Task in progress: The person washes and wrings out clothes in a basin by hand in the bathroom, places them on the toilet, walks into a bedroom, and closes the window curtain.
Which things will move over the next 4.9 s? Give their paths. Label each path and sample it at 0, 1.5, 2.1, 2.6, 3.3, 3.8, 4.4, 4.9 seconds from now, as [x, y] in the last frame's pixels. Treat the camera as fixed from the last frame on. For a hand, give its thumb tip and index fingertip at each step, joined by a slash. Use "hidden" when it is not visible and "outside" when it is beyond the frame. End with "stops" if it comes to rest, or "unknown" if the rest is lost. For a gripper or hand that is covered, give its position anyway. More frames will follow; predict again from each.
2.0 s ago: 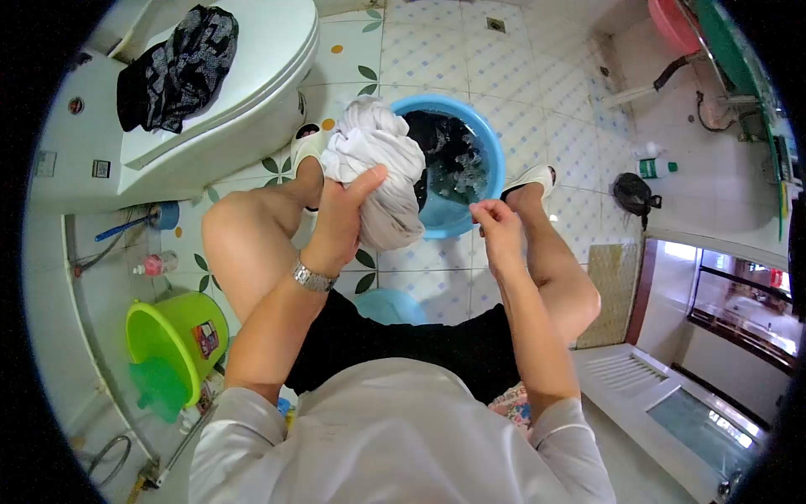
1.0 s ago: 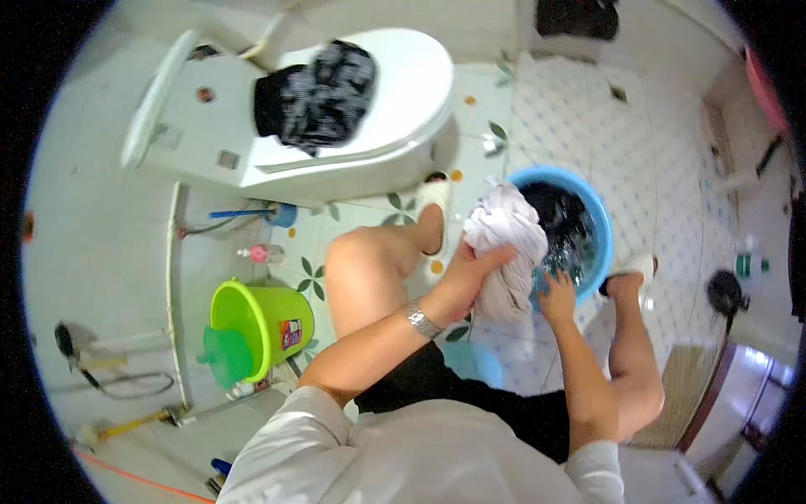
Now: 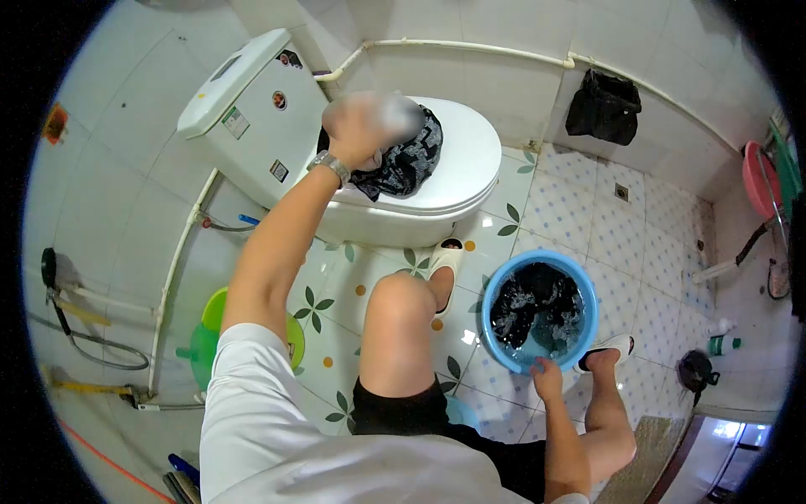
dark green underwear with gray waistband: hidden [562, 315] [545, 340] [528, 346] [533, 338] [537, 341] [536, 343] [529, 332]
left hand: [400, 134]/[384, 96] [534, 327]/[537, 316] [537, 344]/[536, 330] [526, 327]/[534, 334] [525, 329]/[523, 334] [534, 325]/[536, 333] [531, 329]/[533, 336] [524, 323]/[532, 330]
right hand: [532, 369]/[537, 362] [551, 331]/[570, 316] [546, 332]/[550, 335] [527, 342]/[528, 338] [539, 326]/[548, 320] [545, 322]/[550, 320] [543, 320]/[546, 330] [529, 330]/[533, 328]

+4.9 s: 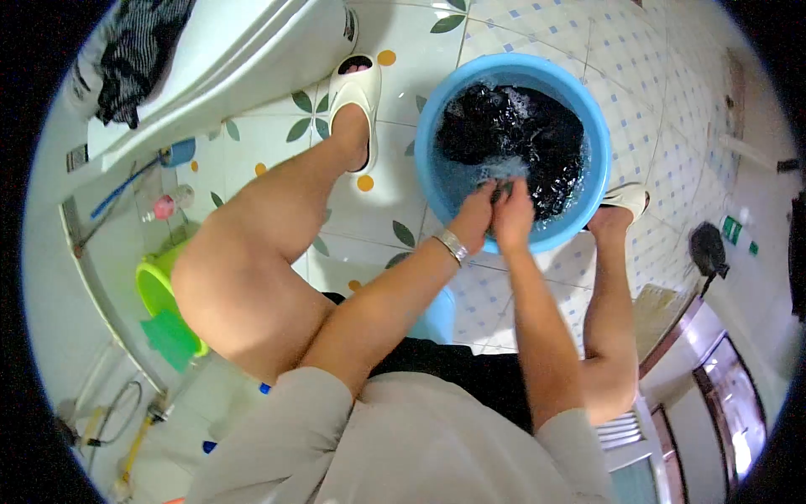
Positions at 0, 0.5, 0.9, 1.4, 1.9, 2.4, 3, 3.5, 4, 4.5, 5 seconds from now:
dark green underwear with gray waistband: [501, 192] [504, 204] [498, 193] [482, 199] [504, 190] [491, 186] [491, 197] [507, 194] [553, 238] [505, 285] [512, 238]
left hand: [491, 179]/[506, 187] [494, 181]/[509, 194] [491, 184]/[510, 193] [484, 160]/[505, 180] [494, 191]/[503, 199] [490, 180]/[505, 187] [484, 169]/[507, 185] [503, 189]/[502, 179] [532, 224]/[575, 194] [485, 250]/[499, 245] [459, 164]/[470, 152]
right hand: [500, 189]/[507, 183] [517, 187]/[530, 175] [499, 180]/[502, 185] [483, 196]/[488, 187] [512, 167]/[520, 167] [502, 174]/[509, 168] [498, 181]/[500, 181] [526, 177]/[525, 178] [567, 265]/[567, 251] [525, 339]/[532, 329] [580, 302]/[588, 288]

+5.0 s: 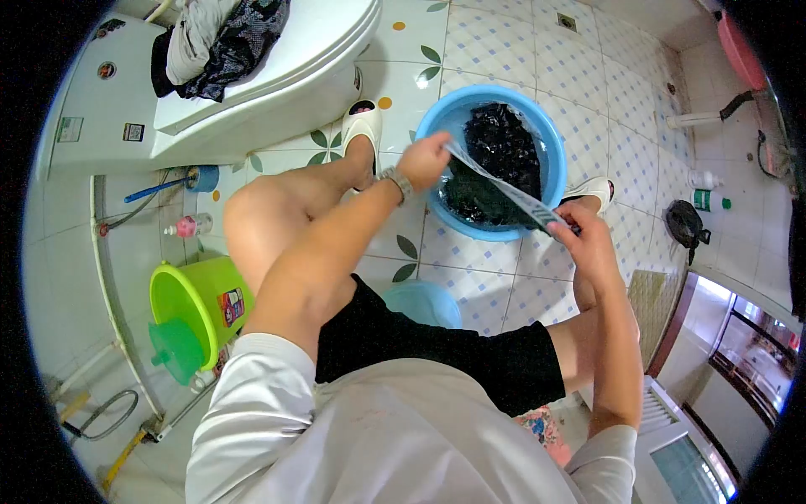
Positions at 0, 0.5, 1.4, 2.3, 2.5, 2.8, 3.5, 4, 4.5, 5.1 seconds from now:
dark green underwear with gray waistband: [491, 195] [504, 152] [458, 190] [514, 163] [510, 164] [499, 169] [506, 183] [500, 179] [524, 170] [550, 126]
left hand: [445, 154]/[452, 147] [447, 120]/[444, 124] [454, 170]/[451, 173] [430, 117]/[437, 116] [432, 123]/[438, 123] [453, 139]/[461, 140] [490, 186]/[501, 182] [479, 156]/[466, 160] [522, 177]/[520, 169] [534, 195]/[541, 171]
right hand: [554, 224]/[557, 214] [563, 162]/[555, 174] [471, 174]/[471, 175] [587, 187]/[592, 186] [581, 178]/[583, 183] [551, 161]/[545, 167] [524, 191]/[525, 161] [522, 170]/[529, 166] [504, 184]/[539, 123] [563, 109]/[554, 98]

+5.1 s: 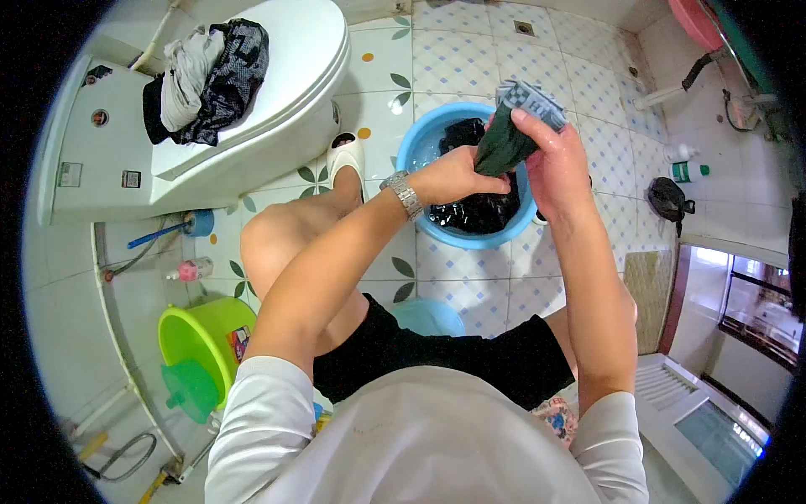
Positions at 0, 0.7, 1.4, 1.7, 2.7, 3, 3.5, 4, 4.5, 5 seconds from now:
dark green underwear with gray waistband: [511, 131] [476, 187] [468, 169] [467, 187] [473, 190] [478, 191] [490, 186] [500, 127] [486, 161] [507, 171]
left hand: [509, 195]/[512, 172] [460, 137]/[502, 165] [485, 162]/[489, 165] [480, 177]/[487, 184] [473, 199]/[474, 183] [473, 196]/[481, 180] [521, 194]/[509, 192] [495, 140]/[500, 116] [472, 161]/[483, 143] [498, 192]/[496, 167]
right hand: [517, 114]/[509, 106] [485, 184]/[480, 155] [476, 200]/[484, 180] [469, 217]/[478, 195] [486, 201]/[488, 199] [481, 205]/[478, 203] [511, 176]/[508, 140] [521, 140]/[520, 128] [478, 177]/[483, 180] [520, 180]/[511, 146]

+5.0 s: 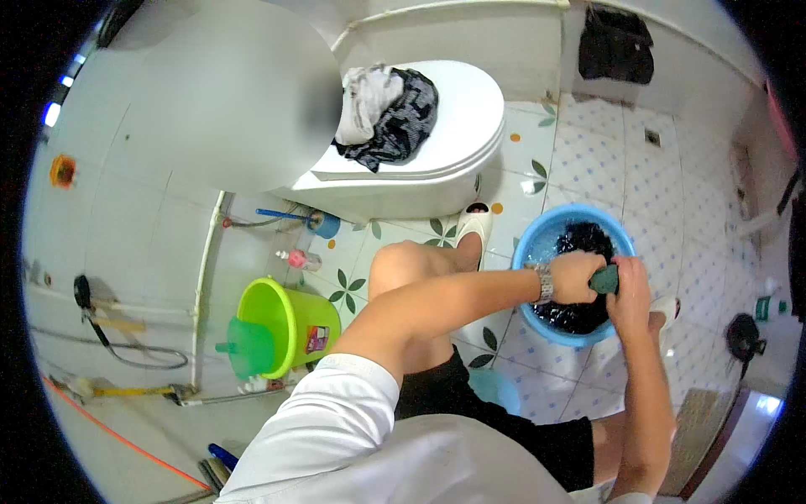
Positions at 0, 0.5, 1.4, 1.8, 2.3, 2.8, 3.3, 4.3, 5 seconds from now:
dark green underwear with gray waistband: [604, 278] [506, 184] [335, 92] [333, 97] [331, 103] stops
black garment: [579, 296] [579, 296] [579, 296] [579, 296] [579, 296] [579, 296] [575, 262] [588, 274] [565, 265]
left hand: [591, 295]/[596, 272] [501, 202]/[499, 178] [336, 100]/[324, 91] [349, 104]/[338, 87] [550, 274]/[552, 257] [557, 325]/[555, 317] [560, 336]/[558, 328] [570, 334]/[568, 315] [565, 280]/[555, 272]
right hand: [612, 289]/[613, 256] [601, 315]/[614, 290] [576, 342]/[586, 324] [569, 342]/[579, 326] [547, 340]/[558, 328] [576, 301]/[599, 276] [570, 298]/[578, 271] [639, 266]/[633, 258] [568, 290]/[590, 275]

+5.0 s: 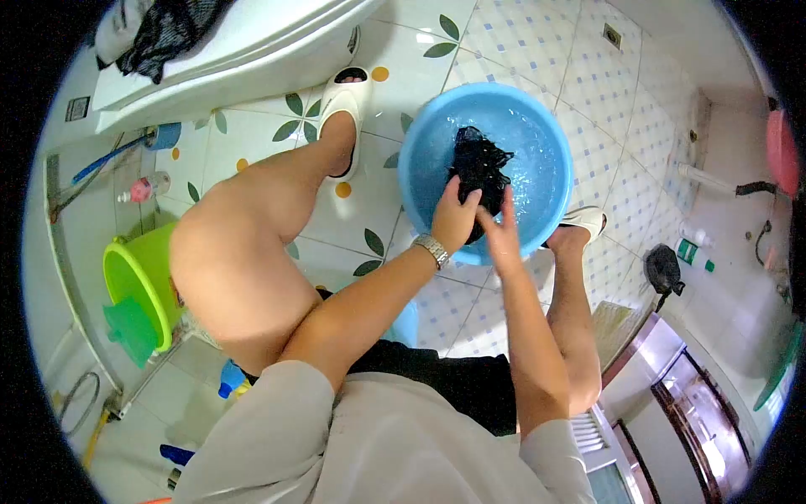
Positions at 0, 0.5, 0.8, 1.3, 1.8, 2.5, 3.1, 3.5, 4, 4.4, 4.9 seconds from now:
black garment: [479, 174] [464, 173] [496, 220] [496, 217] [492, 162] [481, 156] [475, 150] [482, 149] [475, 141] [473, 144] [463, 147]
left hand: [478, 193]/[462, 175] [473, 211]/[461, 198] [497, 223]/[489, 204] [528, 215]/[520, 171] [476, 166]/[469, 157] [476, 151]/[482, 168] [469, 131]/[477, 147] [485, 169]/[468, 160] [477, 134]/[457, 143] [473, 161]/[469, 156] [472, 152]/[456, 150]
right hand: [480, 207]/[510, 185] [476, 190]/[491, 182] [514, 210]/[510, 203] [537, 198]/[525, 186] [480, 185]/[506, 179] [472, 173]/[469, 163] [474, 172]/[471, 169] [506, 158]/[510, 169] [478, 159]/[480, 152] [484, 149]/[480, 158] [476, 149]/[487, 131]

